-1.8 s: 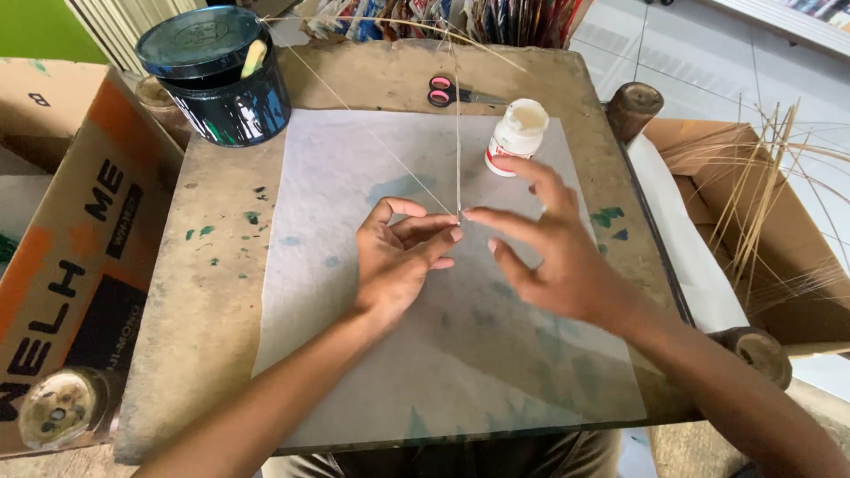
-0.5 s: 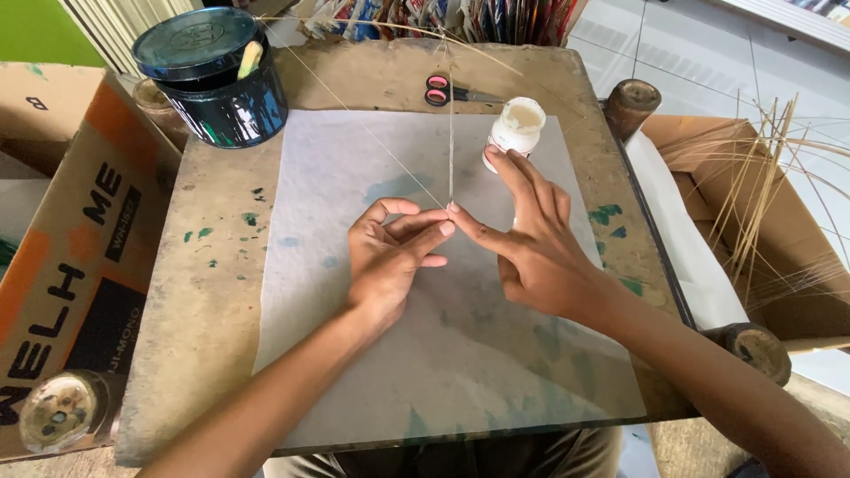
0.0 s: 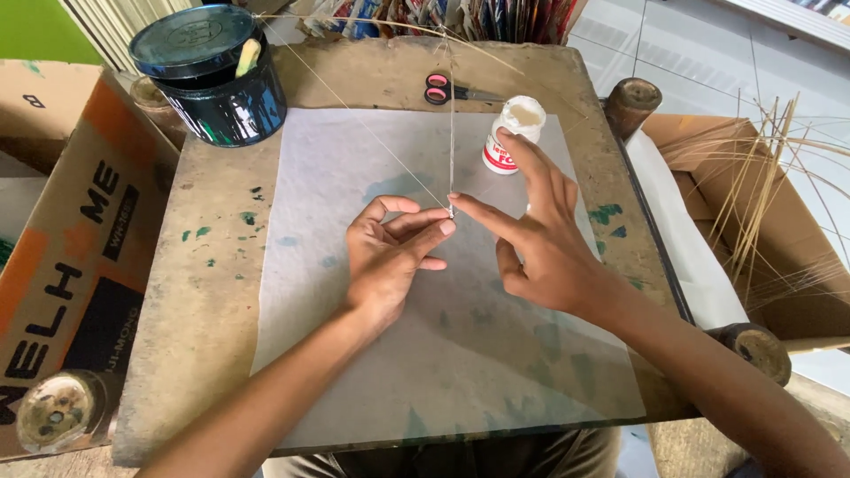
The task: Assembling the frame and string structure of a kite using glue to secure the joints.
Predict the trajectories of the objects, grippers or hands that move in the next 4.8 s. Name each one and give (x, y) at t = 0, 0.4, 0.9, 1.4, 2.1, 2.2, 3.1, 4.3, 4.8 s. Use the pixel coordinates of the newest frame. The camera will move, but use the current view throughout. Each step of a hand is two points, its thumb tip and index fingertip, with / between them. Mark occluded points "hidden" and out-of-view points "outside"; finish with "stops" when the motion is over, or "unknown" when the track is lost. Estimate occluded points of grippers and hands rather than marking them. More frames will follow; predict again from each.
bamboo kite frame with string: (452, 113) (453, 111) (453, 114) (450, 113) (452, 112) (454, 114) (487, 123) (463, 199) (429, 199)
left hand: (449, 223)/(420, 211) (448, 226)/(424, 208) (440, 212)/(424, 211) (439, 213)/(421, 209) (441, 215)/(421, 210) (440, 217)/(426, 207) (456, 238)/(449, 225) (407, 100)/(422, 100) (397, 75)/(414, 81)
right hand: (519, 243)/(452, 201) (519, 252)/(450, 218) (518, 255)/(449, 231) (513, 250)/(447, 228) (497, 221)/(465, 179) (493, 210)/(482, 151) (500, 163)/(519, 125) (528, 279)/(514, 218) (502, 205)/(485, 183)

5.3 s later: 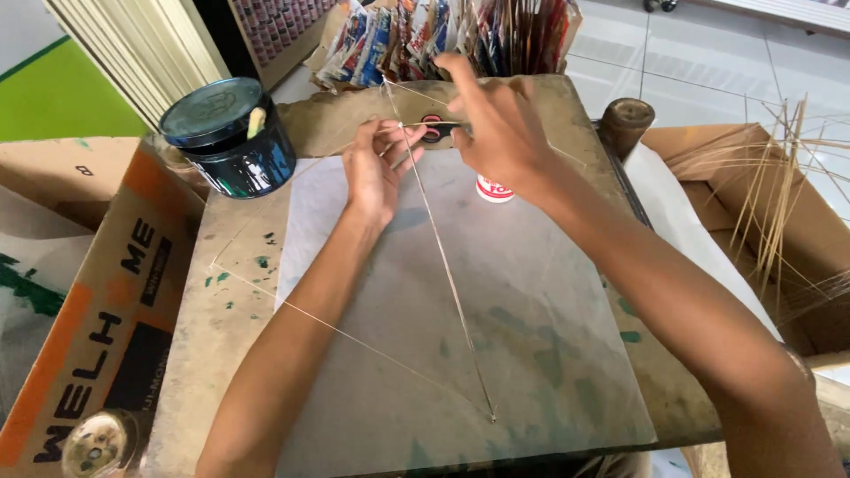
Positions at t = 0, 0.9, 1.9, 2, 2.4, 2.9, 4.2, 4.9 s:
bamboo kite frame with string: (436, 232) (381, 254) (333, 290) (322, 293) (324, 300) (306, 318) (291, 315) (295, 317)
left hand: (382, 122)/(393, 129) (408, 138)/(398, 118) (378, 147)/(372, 149) (372, 148)/(366, 149) (359, 152)/(355, 153) (419, 158)/(417, 157) (402, 147)/(394, 125) (403, 149)/(393, 127)
right hand: (465, 130)/(440, 63) (443, 115)/(445, 60) (450, 175)/(457, 102) (447, 183)/(460, 101) (469, 160)/(471, 113) (450, 163)/(457, 121) (565, 116)/(460, 81) (560, 120)/(457, 91)

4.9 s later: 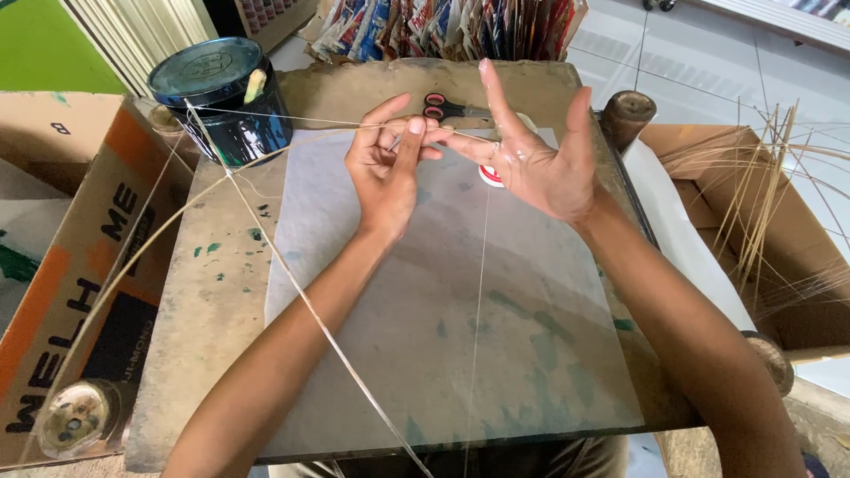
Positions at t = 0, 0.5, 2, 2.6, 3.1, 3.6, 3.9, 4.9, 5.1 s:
bamboo kite frame with string: (297, 289) (295, 289) (300, 307) (313, 312) (290, 306) (281, 302) (295, 297) stops
left hand: (418, 121)/(408, 98) (413, 121)/(404, 96) (430, 127)/(428, 103) (429, 124)/(423, 100) (422, 123)/(412, 100) (412, 121)/(403, 102) (429, 126)/(421, 106) stops
right hand: (591, 96)/(481, 62) (598, 98)/(489, 62) (604, 76)/(489, 44) (609, 78)/(486, 40) (611, 85)/(492, 52) (615, 84)/(489, 103) (634, 89)/(513, 57) (596, 90)/(490, 136) (602, 90)/(494, 144)

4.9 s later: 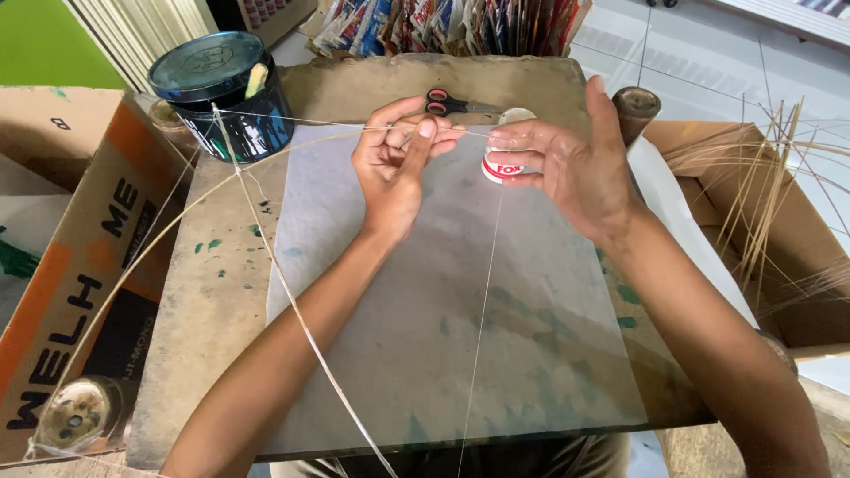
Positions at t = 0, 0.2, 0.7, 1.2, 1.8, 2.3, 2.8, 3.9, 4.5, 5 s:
left hand: (429, 124)/(420, 103) (427, 124)/(418, 102) (425, 125)/(415, 103) (422, 124)/(416, 103) (420, 124)/(412, 105) (415, 128)/(408, 109) (407, 130)/(403, 112) (408, 129)/(404, 114) (414, 132)/(410, 118) (416, 134)/(413, 121)
right hand: (601, 84)/(493, 131) (607, 84)/(497, 139) (606, 97)/(508, 131) (512, 182)/(488, 140) (509, 188)/(486, 126) (556, 113)/(532, 118) (506, 175)/(515, 135) (496, 184)/(511, 143) (499, 184)/(517, 157) (519, 176)/(527, 132)

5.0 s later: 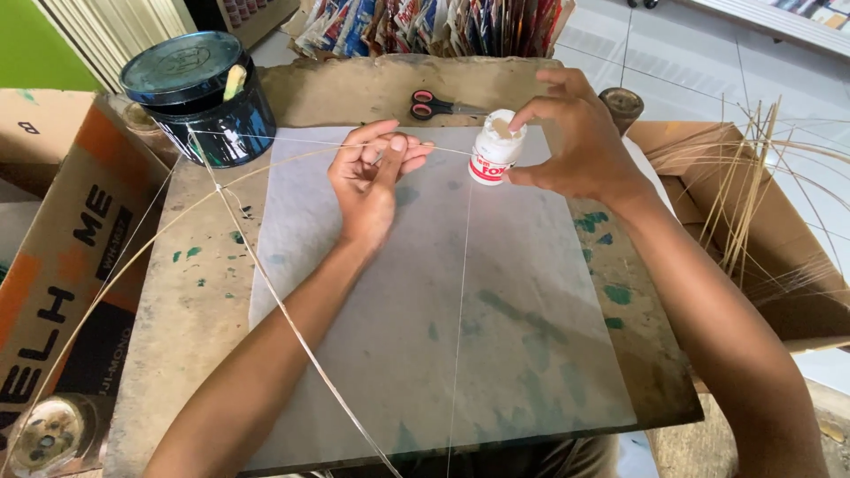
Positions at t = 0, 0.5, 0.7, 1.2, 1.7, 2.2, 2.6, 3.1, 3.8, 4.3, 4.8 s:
right hand: (505, 180)/(513, 136) (515, 180)/(521, 135) (501, 180)/(507, 132) (493, 191)/(470, 154) (493, 190)/(467, 155) (497, 191)/(469, 153) (507, 185)/(485, 152) (495, 191)/(465, 158) (496, 193)/(475, 160) (490, 192)/(464, 150) (498, 190)/(474, 153)

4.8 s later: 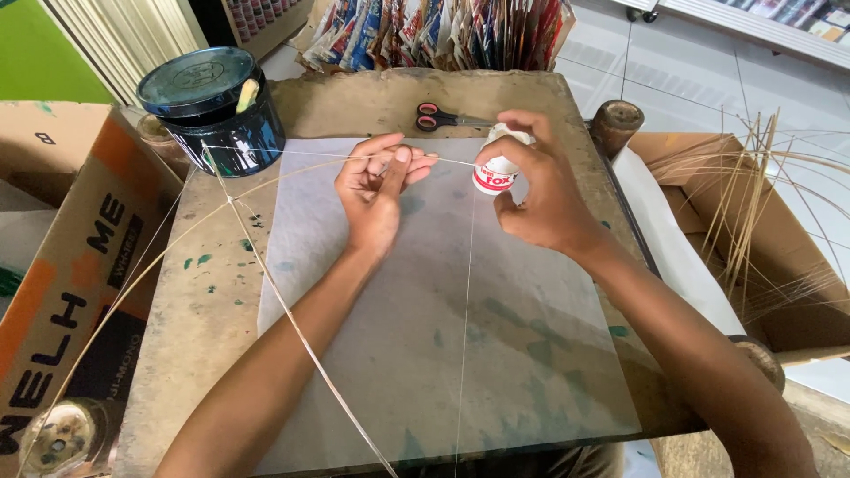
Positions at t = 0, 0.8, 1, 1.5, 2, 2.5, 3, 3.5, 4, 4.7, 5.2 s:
bamboo kite frame with string: (291, 319) (306, 312) (314, 295) (363, 278) (366, 271) (394, 270) (419, 273) (478, 272) (495, 270) (540, 272) (537, 272)
left hand: (404, 149)/(401, 134) (427, 157)/(425, 145) (454, 160)/(453, 152) (507, 155)/(505, 144) (503, 170)/(495, 141) (439, 133)/(434, 124) (473, 143)/(472, 137) (478, 181)/(473, 159) (428, 129)/(428, 123) (468, 140)/(465, 135) (408, 136)/(404, 134)
right hand: (503, 199)/(479, 163) (495, 185)/(492, 142) (478, 168)/(485, 122) (519, 169)/(515, 107) (526, 160)/(529, 94) (554, 170)/(562, 102) (497, 147)/(491, 73) (515, 139)/(516, 64) (565, 161)/(562, 84) (511, 131)/(480, 66) (512, 144)/(481, 89)

